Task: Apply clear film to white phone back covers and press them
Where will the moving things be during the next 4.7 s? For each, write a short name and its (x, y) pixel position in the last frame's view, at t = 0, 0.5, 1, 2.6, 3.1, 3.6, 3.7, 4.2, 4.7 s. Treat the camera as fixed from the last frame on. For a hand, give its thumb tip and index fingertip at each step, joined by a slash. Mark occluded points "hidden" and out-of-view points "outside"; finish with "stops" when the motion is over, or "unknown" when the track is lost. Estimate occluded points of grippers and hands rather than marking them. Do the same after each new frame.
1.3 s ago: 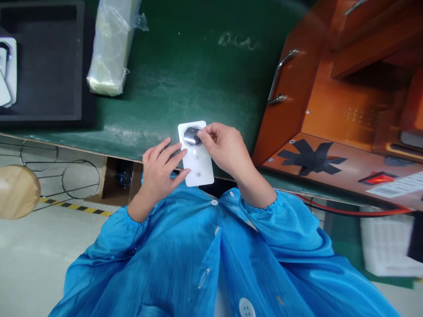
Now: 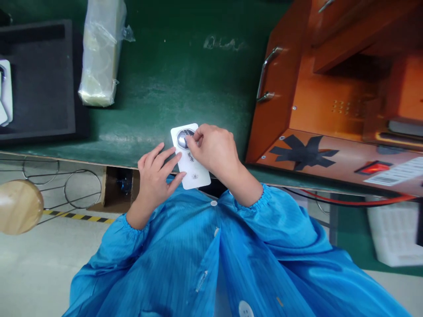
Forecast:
white phone back cover: (191, 157) (188, 156) (355, 216) outside outside outside outside stops
white phone back cover: hidden hidden hidden (224, 169) (216, 167) (277, 197) (287, 193) (305, 197) (329, 201)
left hand: (185, 172)/(182, 155) (174, 166)/(177, 152) outside (222, 159)/(213, 165) (218, 156)/(207, 161) (272, 191)/(259, 197) (281, 191)/(266, 196) (273, 174)/(259, 181) (320, 193)/(313, 201)
right hand: (187, 137)/(194, 141) (191, 191)/(189, 174) (399, 275)/(368, 255) outside unknown

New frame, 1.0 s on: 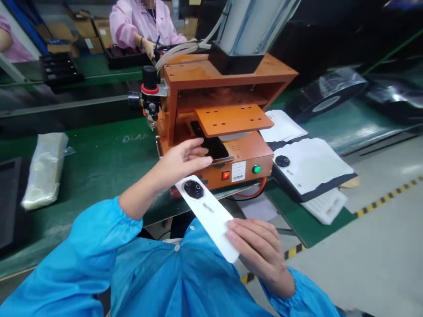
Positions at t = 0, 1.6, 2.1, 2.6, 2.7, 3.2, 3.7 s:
white phone back cover: (209, 217) (213, 141) (212, 141) (212, 141) (214, 144) stops
white phone back cover: hidden (160, 216) (155, 217) (187, 222) (193, 216) (198, 215) (203, 213)
left hand: (208, 160)/(207, 141) (154, 210)/(153, 216) (151, 209)/(150, 214) (180, 220)/(177, 228) (187, 217)/(184, 224) (186, 207)/(183, 215) (195, 210)/(197, 216)
right hand: (237, 241)/(221, 237) (219, 158)/(215, 149) unknown

